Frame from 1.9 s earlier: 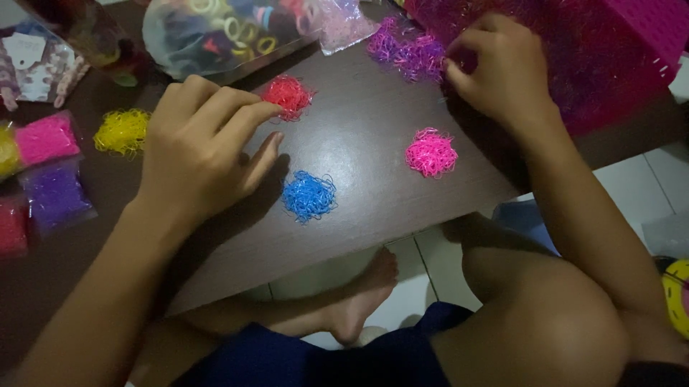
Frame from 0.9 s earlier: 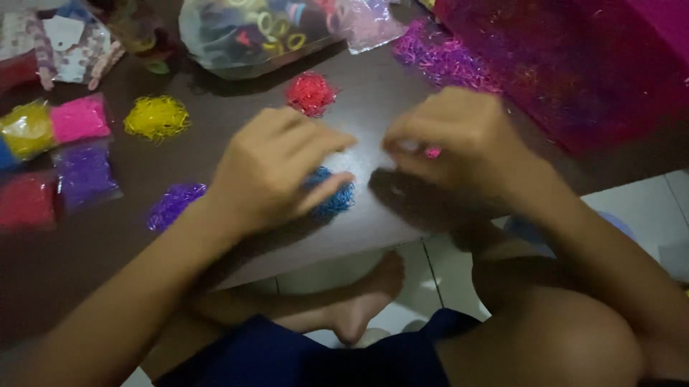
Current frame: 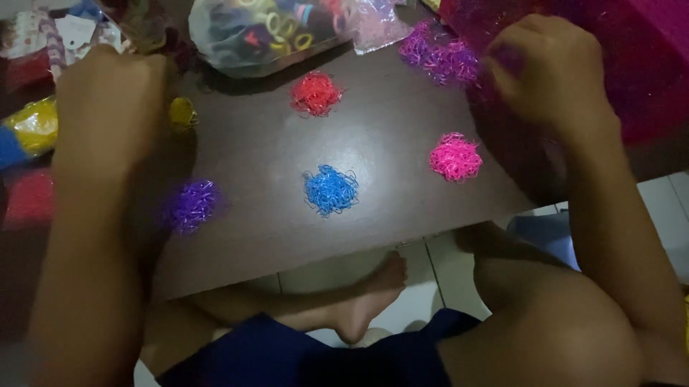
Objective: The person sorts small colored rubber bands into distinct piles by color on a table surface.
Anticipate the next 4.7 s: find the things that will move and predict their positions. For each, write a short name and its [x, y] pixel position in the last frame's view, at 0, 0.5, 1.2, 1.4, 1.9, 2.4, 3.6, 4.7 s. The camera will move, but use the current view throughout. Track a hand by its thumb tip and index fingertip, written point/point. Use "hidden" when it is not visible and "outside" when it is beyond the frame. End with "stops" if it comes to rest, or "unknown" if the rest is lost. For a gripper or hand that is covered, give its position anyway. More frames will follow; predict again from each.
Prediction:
small purple rubber band: hidden hidden hidden hidden [410, 102] [368, 144] hidden hidden
left hand: [148, 86]/[141, 80] [163, 62]/[145, 57] [198, 46]/[184, 41] [214, 54]/[198, 45] [333, 128]/[328, 111] [361, 147]/[359, 141] [290, 75]/[282, 52] unknown
right hand: [496, 60]/[501, 47] [455, 91]/[456, 79] [457, 82]/[463, 77] [455, 84]/[460, 80] [417, 106]/[416, 101] [380, 151]/[376, 144] [481, 63]/[478, 46] [472, 72]/[470, 62]

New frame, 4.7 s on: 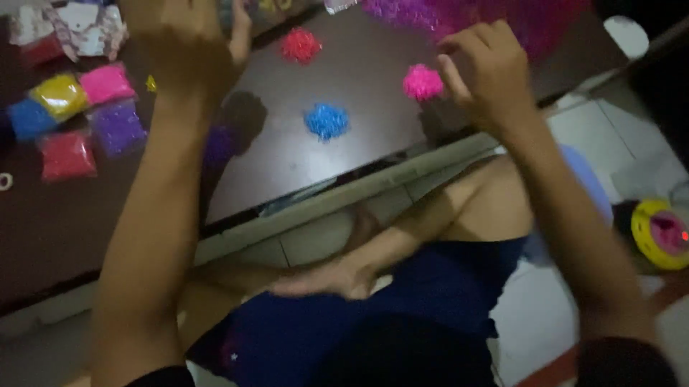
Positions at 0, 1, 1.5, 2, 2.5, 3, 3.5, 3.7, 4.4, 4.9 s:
right hand: [452, 57]/[450, 47] [473, 104]/[475, 96] [480, 102]/[480, 95] [482, 101]/[481, 98] [471, 105]/[480, 107] [463, 125]/[466, 131] [414, 163]/[421, 136] [418, 163]/[438, 128] [455, 127]/[456, 114] [442, 122]/[444, 119]

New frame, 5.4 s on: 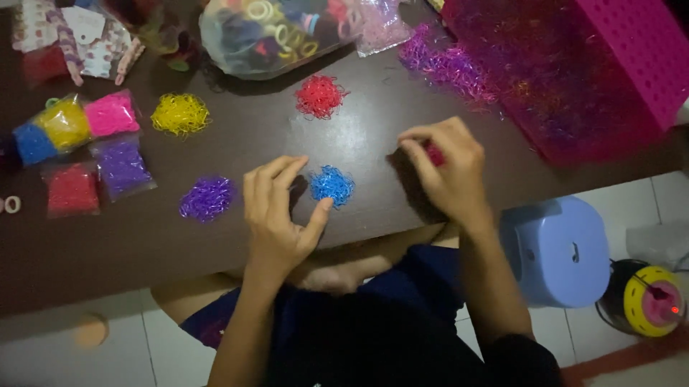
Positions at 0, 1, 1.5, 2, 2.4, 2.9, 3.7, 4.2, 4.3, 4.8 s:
small purple rubber band: hidden hidden hidden hidden hidden hidden hidden [406, 129] [391, 144] [397, 148]
left hand: [334, 198]/[307, 158] [352, 207]/[354, 170] [354, 205]/[349, 162] [355, 204]/[347, 156] [349, 206]/[359, 173] [351, 206]/[357, 178] [351, 208]/[357, 180] [362, 187]/[353, 157] [377, 175]/[369, 149] [394, 149]/[391, 150]
right hand: [404, 141]/[401, 141] [409, 147]/[407, 135] [484, 116]/[489, 111] [465, 108]/[467, 98] [484, 69]/[479, 54] [447, 82]/[444, 72] [441, 77]/[446, 72] [407, 127]/[410, 129] [395, 142]/[396, 144] [397, 143]/[394, 143]

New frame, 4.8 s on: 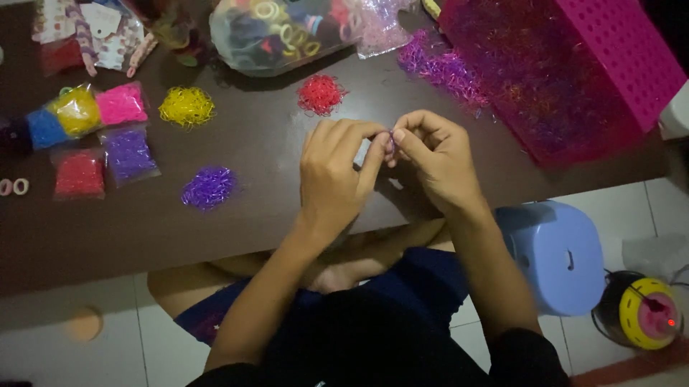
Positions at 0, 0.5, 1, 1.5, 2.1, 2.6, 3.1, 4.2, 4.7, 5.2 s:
left hand: [387, 134]/[384, 135] [227, 167]/[224, 166] [205, 186]/[195, 177] [270, 141]/[262, 121] [352, 131]/[352, 133] [349, 136]/[351, 136] [351, 140]/[352, 140] stops
right hand: [393, 133]/[389, 134] [454, 99]/[449, 85] [481, 84]/[480, 68] [511, 69]/[503, 49] [508, 127]/[504, 110] [485, 82]/[481, 65] [487, 75]/[475, 57] [468, 41]/[475, 28] [473, 36]/[477, 29] [445, 68]/[445, 60]

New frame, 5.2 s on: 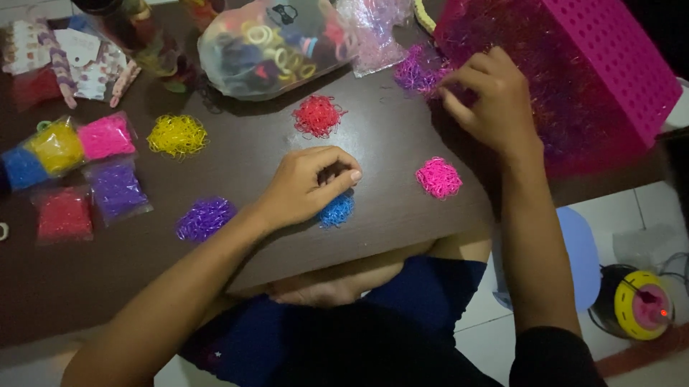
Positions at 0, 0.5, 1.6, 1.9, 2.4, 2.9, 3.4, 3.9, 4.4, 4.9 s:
small yellow rubber band: hidden hidden [376, 141] [354, 159] hidden hidden hidden hidden hidden hidden
left hand: [354, 178]/[356, 174] [353, 178]/[356, 174] [356, 170]/[360, 151] [346, 161]/[347, 159] [179, 125]/[162, 120] [263, 111]/[250, 111] [315, 170]/[308, 170] [316, 173]/[322, 161] stops
right hand: [446, 91]/[447, 84] [434, 99]/[430, 90] [383, 144]/[382, 137] [363, 158]/[359, 151] [452, 87]/[448, 76] [455, 86]/[465, 83] [469, 71]/[472, 66] [488, 94]/[485, 79] [464, 116]/[461, 104] [458, 108]/[463, 101]

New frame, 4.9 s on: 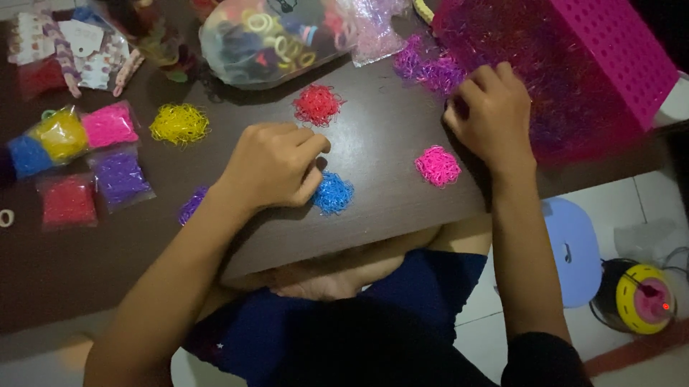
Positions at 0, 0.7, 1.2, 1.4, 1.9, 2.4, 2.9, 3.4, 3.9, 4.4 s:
small red rubber band: hidden [437, 114] [358, 157] [343, 140] hidden hidden hidden hidden hidden hidden
left hand: [313, 160]/[320, 148] [332, 154]/[332, 142] [350, 159]/[354, 151] [338, 144]/[337, 138] [309, 112]/[312, 99] [371, 228]/[373, 200] [376, 212]/[374, 174] [351, 170]/[344, 134] [352, 164]/[344, 133] [349, 159]/[341, 131]
right hand: [456, 99]/[461, 92] [438, 112]/[436, 114] [365, 158]/[366, 139] [375, 148]/[375, 136] [472, 107]/[472, 101] [463, 113]/[463, 109] [462, 110]/[456, 107] [419, 181]/[427, 141] [409, 176]/[411, 156] [468, 120]/[471, 111]

